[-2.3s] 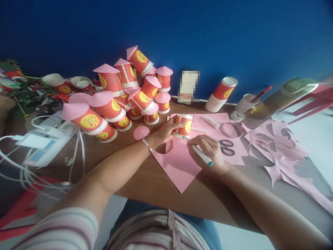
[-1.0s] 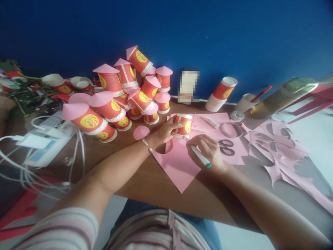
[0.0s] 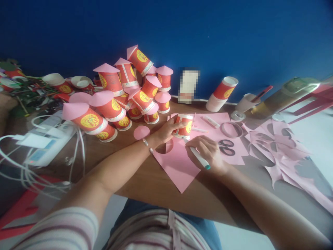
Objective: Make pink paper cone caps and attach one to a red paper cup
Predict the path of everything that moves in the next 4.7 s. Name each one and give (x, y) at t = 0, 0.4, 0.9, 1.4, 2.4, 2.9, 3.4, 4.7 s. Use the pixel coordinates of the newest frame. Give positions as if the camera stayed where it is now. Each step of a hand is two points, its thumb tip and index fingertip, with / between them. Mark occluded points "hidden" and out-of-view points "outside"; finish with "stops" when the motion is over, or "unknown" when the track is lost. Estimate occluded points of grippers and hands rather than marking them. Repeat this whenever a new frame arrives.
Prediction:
white marker with green end: (197, 154) (197, 154) (198, 152) (199, 157) (199, 154) (199, 137) (196, 138) (203, 134)
left hand: (189, 124)/(187, 123) (189, 125)/(187, 123) (188, 122)/(186, 122) (187, 121)/(186, 121) (187, 120)/(190, 120) (181, 119)/(186, 119) unknown
right hand: (189, 147)/(186, 148) (189, 147)/(187, 149) (191, 145)/(188, 148) (190, 147)/(188, 151) (189, 149)/(184, 148) (190, 138)/(189, 132) (189, 137)/(187, 135) (197, 130)/(194, 125)

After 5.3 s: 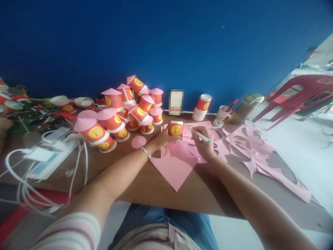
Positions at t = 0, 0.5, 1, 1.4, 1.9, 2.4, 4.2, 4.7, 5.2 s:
white marker with green end: (201, 136) (191, 143) (191, 144) (191, 144) (189, 144) (191, 144) (189, 145) (189, 145) (192, 143)
right hand: (193, 131)/(193, 131) (184, 139)/(183, 139) (184, 139)/(183, 140) (185, 140)/(183, 140) (184, 140)/(181, 139) (185, 140)/(183, 139) (184, 141)/(180, 139) (184, 141)/(180, 139) (186, 138)/(183, 138)

